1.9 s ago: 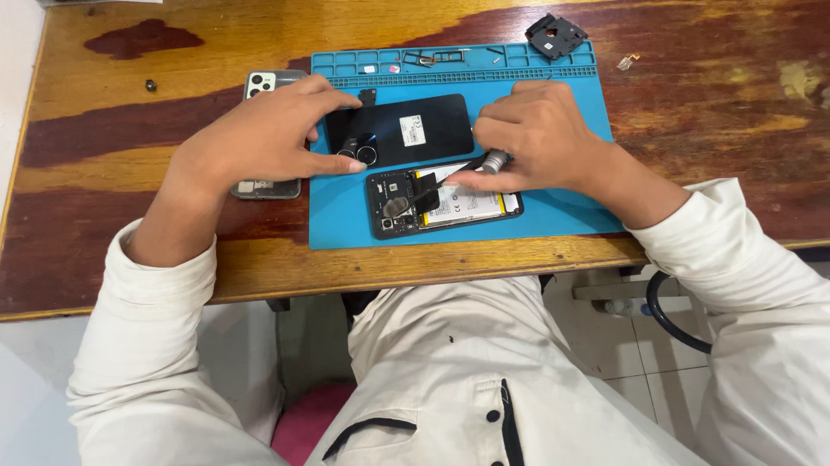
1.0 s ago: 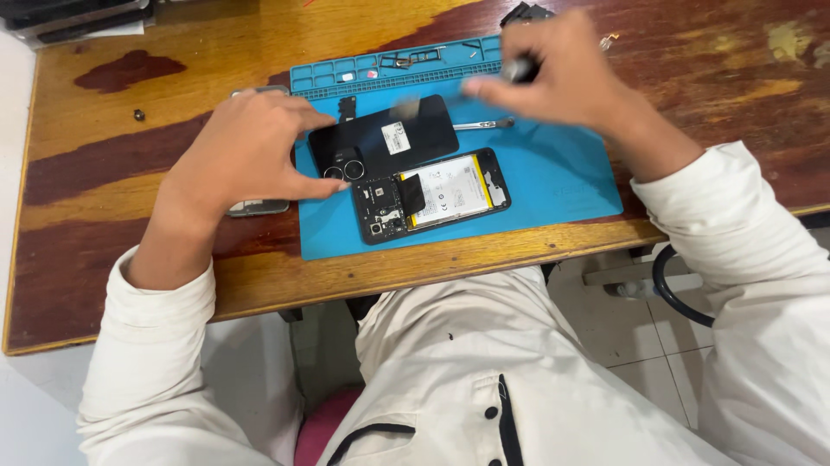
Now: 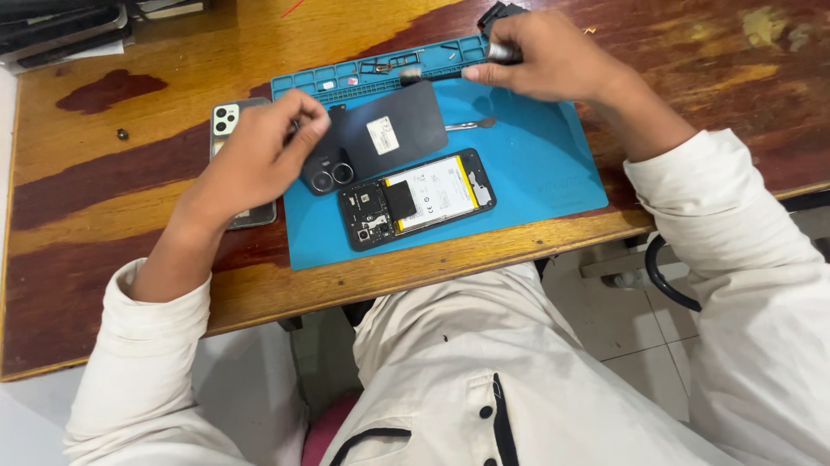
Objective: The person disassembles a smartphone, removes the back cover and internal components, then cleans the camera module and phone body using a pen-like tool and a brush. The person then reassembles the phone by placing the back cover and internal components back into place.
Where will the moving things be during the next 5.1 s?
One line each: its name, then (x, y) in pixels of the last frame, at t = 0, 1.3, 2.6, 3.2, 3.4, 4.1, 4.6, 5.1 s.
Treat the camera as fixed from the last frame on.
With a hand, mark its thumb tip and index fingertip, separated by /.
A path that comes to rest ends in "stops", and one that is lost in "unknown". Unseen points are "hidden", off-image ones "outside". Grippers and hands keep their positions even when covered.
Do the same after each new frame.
silver precision screwdriver: (501, 53) hidden (493, 176) stops
black back cover with white sticker: (372, 138) (410, 180) (412, 198) stops
left hand: (327, 127)/(321, 124) (370, 232)/(368, 158) (365, 271)/(371, 182) (366, 253)/(375, 174) stops
right hand: (469, 79)/(512, 67) (459, 208)/(429, 131) (479, 216)/(441, 155) (478, 215)/(442, 154) (480, 212)/(443, 151) stops

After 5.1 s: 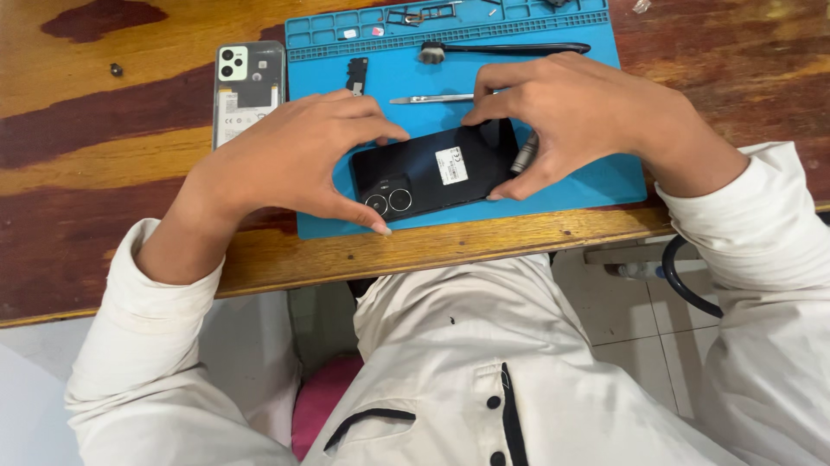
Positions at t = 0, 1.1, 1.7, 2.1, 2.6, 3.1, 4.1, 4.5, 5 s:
silver precision screwdriver: (525, 154) (531, 150) (528, 153) (526, 155) (509, 158) (500, 148) outside (735, 11) (695, 44)
black back cover with white sticker: (434, 170) (435, 168) (433, 173) (436, 173) (446, 175) (446, 176) outside (684, 20) (663, 43)
left hand: (377, 234)/(401, 138) (385, 200)/(392, 140) (385, 208)/(392, 142) (379, 238)/(408, 144) (407, 221)/(407, 150) (421, 223)/(422, 128) (396, 85)/(384, 67) (396, 94)/(385, 69) (352, 56)/(334, 32)
right hand: (509, 192)/(476, 120) (514, 185)/(477, 118) (507, 195)/(477, 123) (506, 197)/(477, 127) (497, 205)/(473, 136) (493, 205)/(479, 120) outside/(744, 23) (679, 38)/(711, 79) (644, 66)/(698, 80)

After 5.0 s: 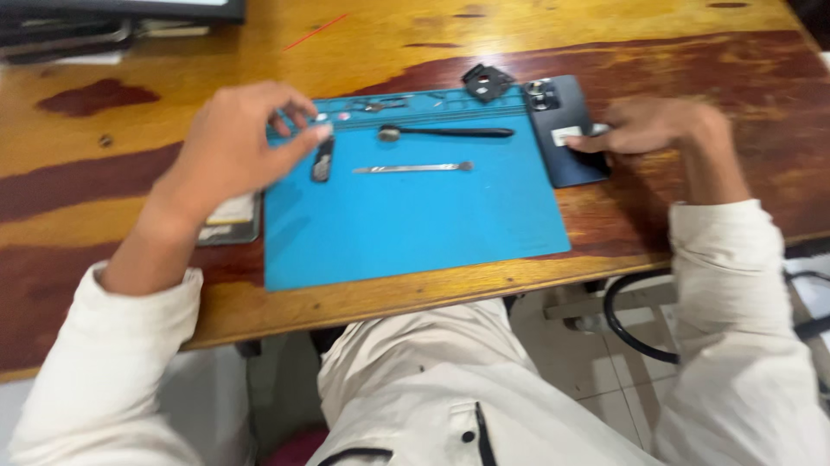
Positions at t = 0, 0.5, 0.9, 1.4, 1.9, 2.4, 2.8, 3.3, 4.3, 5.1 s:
silver precision screwdriver: (599, 131) (599, 124) (549, 95) (470, 113) (417, 192) (519, 83) (516, 104) (561, 86) (407, 187) (399, 206)
green-edged phone body: (231, 205) (234, 181) (232, 179) (250, 127) (348, 147) (338, 162) (327, 158) (315, 153) (317, 157) (306, 147)
transparent back cover: (231, 205) (234, 181) (231, 179) (249, 127) (348, 147) (466, 60) (470, 116) (517, 97) (536, 109) (536, 109)
pale green camera lens cover: (223, 136) (226, 135) (216, 130) (206, 72) (304, 125) (384, 219) stops
left hand: (323, 135)/(308, 116) (271, 161)/(205, 156) (270, 164)/(210, 166) (278, 101)/(267, 79) (341, 107)/(359, 105) (277, 86)/(350, 118) (267, 79)/(336, 111) (229, 73)/(328, 104) (327, 188)/(363, 116) (299, 175)/(338, 107)
right hand: (563, 146)/(607, 157) (560, 146)/(615, 161) (521, 123)/(559, 104) (442, 122)/(464, 112) (379, 232)/(392, 141) (492, 115)/(501, 63) (508, 148)/(499, 97) (541, 137)/(548, 83) (413, 224)/(400, 195) (409, 218)/(398, 199)

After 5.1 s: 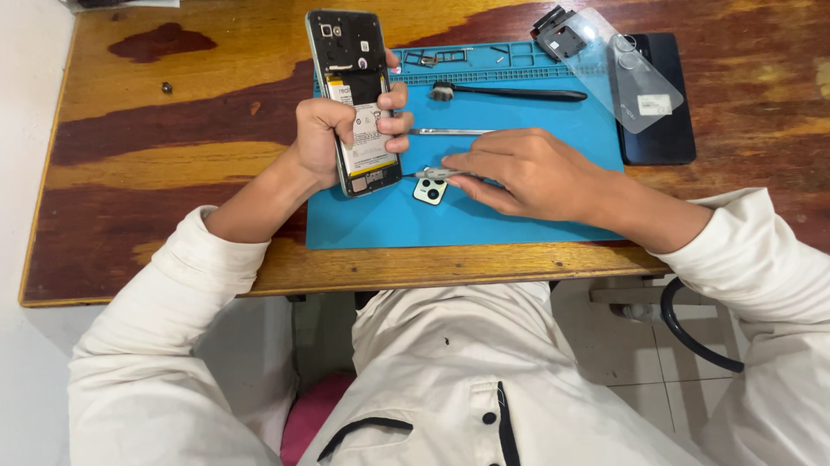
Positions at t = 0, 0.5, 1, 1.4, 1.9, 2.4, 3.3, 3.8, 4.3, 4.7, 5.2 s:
silver precision screwdriver: (447, 173) (447, 176) (451, 176) (453, 176) (453, 177) (452, 174) (439, 185) stops
right hand: (456, 187)/(447, 166) (445, 181)/(474, 177) (452, 191)/(464, 160) (451, 200)/(454, 149) (456, 195)/(450, 149) (456, 189)/(462, 166) (442, 200)/(451, 180) (442, 203)/(453, 183) (442, 202)/(449, 165) (444, 202)/(455, 175) (436, 209)/(452, 183)

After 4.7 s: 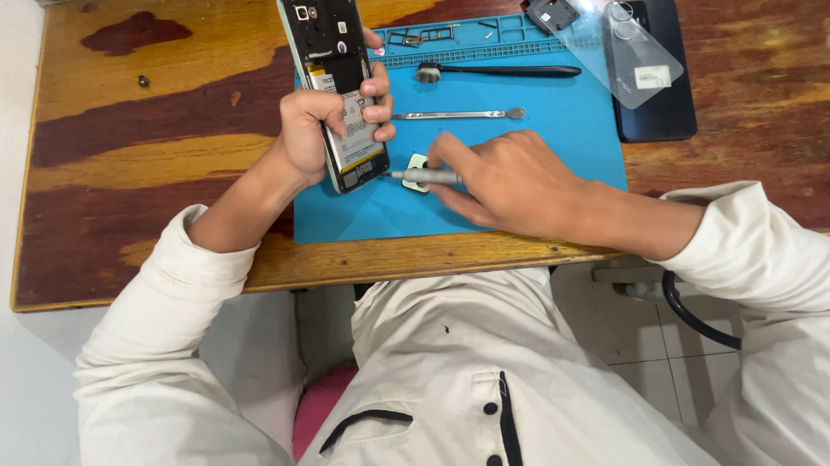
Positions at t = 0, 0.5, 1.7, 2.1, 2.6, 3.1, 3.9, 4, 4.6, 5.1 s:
right hand: (435, 189)/(444, 161) (426, 197)/(442, 169) (429, 191)/(437, 160) (426, 192)/(438, 165) (417, 198)/(439, 173) (419, 200)/(423, 151) (426, 210)/(428, 152) (424, 202)/(425, 159) (419, 185)/(425, 160) (421, 184)/(426, 160)

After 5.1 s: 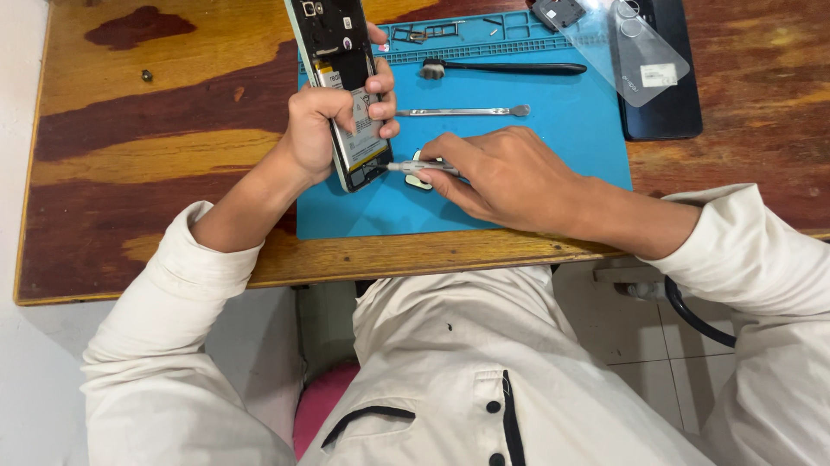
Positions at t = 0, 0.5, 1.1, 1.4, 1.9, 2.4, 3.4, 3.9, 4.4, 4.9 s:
silver precision screwdriver: (427, 166) (428, 167) (425, 171) (431, 168) (431, 168) (433, 168) (418, 191) stops
right hand: (424, 181)/(430, 157) (426, 180)/(443, 155) (434, 180)/(440, 156) (428, 189)/(432, 133) (432, 186)/(438, 132) (429, 183)/(439, 162) (416, 214)/(430, 170) (423, 204)/(422, 152) stops

